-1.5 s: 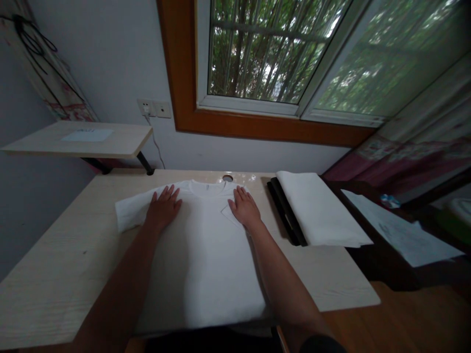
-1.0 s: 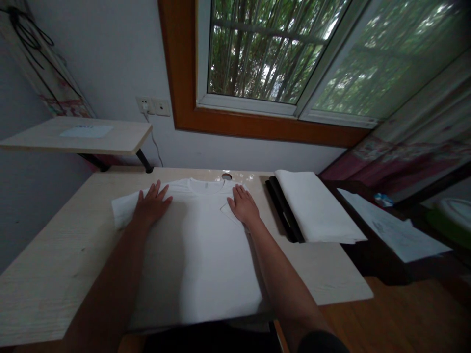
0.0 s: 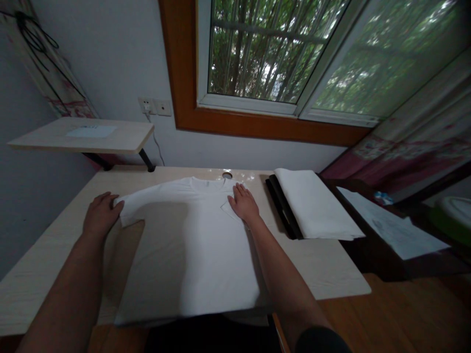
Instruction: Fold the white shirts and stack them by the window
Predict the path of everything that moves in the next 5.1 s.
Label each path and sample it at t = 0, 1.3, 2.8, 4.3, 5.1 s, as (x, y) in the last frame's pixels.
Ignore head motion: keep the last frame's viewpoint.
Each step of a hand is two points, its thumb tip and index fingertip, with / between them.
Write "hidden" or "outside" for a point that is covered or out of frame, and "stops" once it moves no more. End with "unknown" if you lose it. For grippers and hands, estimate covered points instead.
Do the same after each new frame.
left hand: (123, 202)/(117, 197) (158, 192)/(153, 174) (151, 223)/(153, 215) (149, 225)/(158, 215) (152, 224)/(159, 212)
right hand: (230, 197)/(235, 187) (230, 197)/(234, 188) (190, 210)/(191, 209) (170, 232)/(172, 230) (216, 211)/(212, 207)

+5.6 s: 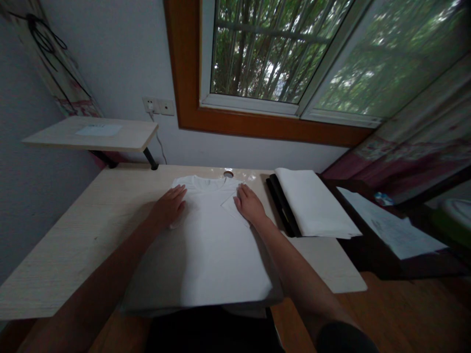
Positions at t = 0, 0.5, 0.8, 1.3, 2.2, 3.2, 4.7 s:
white T-shirt: (203, 238) (207, 237) (208, 237) (209, 236) (212, 232) (212, 231) (210, 229)
left hand: (184, 202)/(188, 191) (192, 193)/(190, 182) (192, 193)/(192, 182) (193, 192)/(191, 181) (195, 187)/(192, 176) (195, 186)/(192, 176) (188, 205)/(187, 193)

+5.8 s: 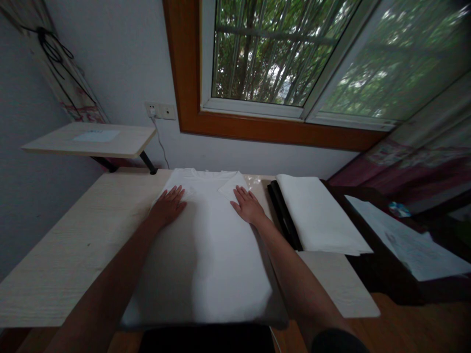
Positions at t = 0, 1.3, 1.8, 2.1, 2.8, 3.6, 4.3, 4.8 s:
left hand: (185, 203)/(185, 191) (185, 201)/(185, 189) (185, 200)/(185, 188) (185, 200)/(185, 189) (186, 199)/(185, 188) (179, 200)/(181, 189) (170, 210)/(174, 199) (169, 203)/(174, 193)

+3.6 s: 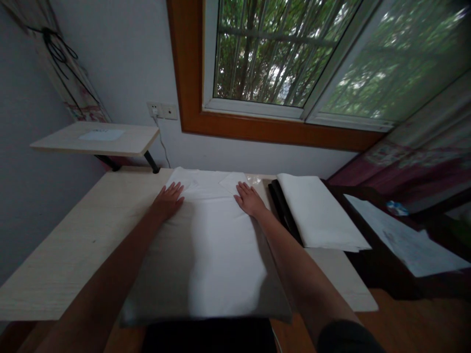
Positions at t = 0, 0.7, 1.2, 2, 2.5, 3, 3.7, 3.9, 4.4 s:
left hand: (182, 198)/(184, 187) (174, 208)/(177, 197) (173, 202)/(177, 191) (166, 227)/(172, 216) (179, 226)/(182, 213) (162, 228)/(166, 215) stops
right hand: (236, 197)/(237, 187) (242, 205)/(242, 194) (242, 198)/(243, 188) (248, 219)/(245, 206) (238, 224)/(241, 211) (256, 228)/(256, 217) stops

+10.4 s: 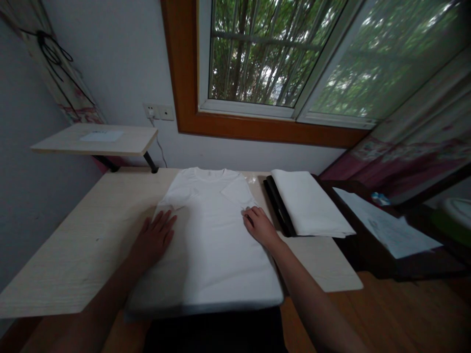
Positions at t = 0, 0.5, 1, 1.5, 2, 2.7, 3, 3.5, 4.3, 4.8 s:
white T-shirt: (207, 233) (209, 238) (209, 238) (210, 239) (209, 238) (189, 243) (191, 243) (202, 248) stops
left hand: (171, 232)/(176, 218) (168, 252)/(175, 235) (168, 222)/(171, 209) (173, 226)/(177, 217) (173, 227)/(179, 221) (170, 226)/(175, 221) (170, 226)/(176, 220) (193, 232)/(190, 227) (185, 221)/(185, 223) (181, 216)/(181, 219)
right hand: (247, 218)/(242, 216) (251, 231)/(246, 229) (254, 208)/(258, 204) (256, 211)/(257, 209) (250, 203)/(251, 204) (185, 207)/(181, 210) (204, 216)/(198, 215) (215, 216)/(210, 214) (206, 196)/(203, 192) (200, 187)/(197, 185)

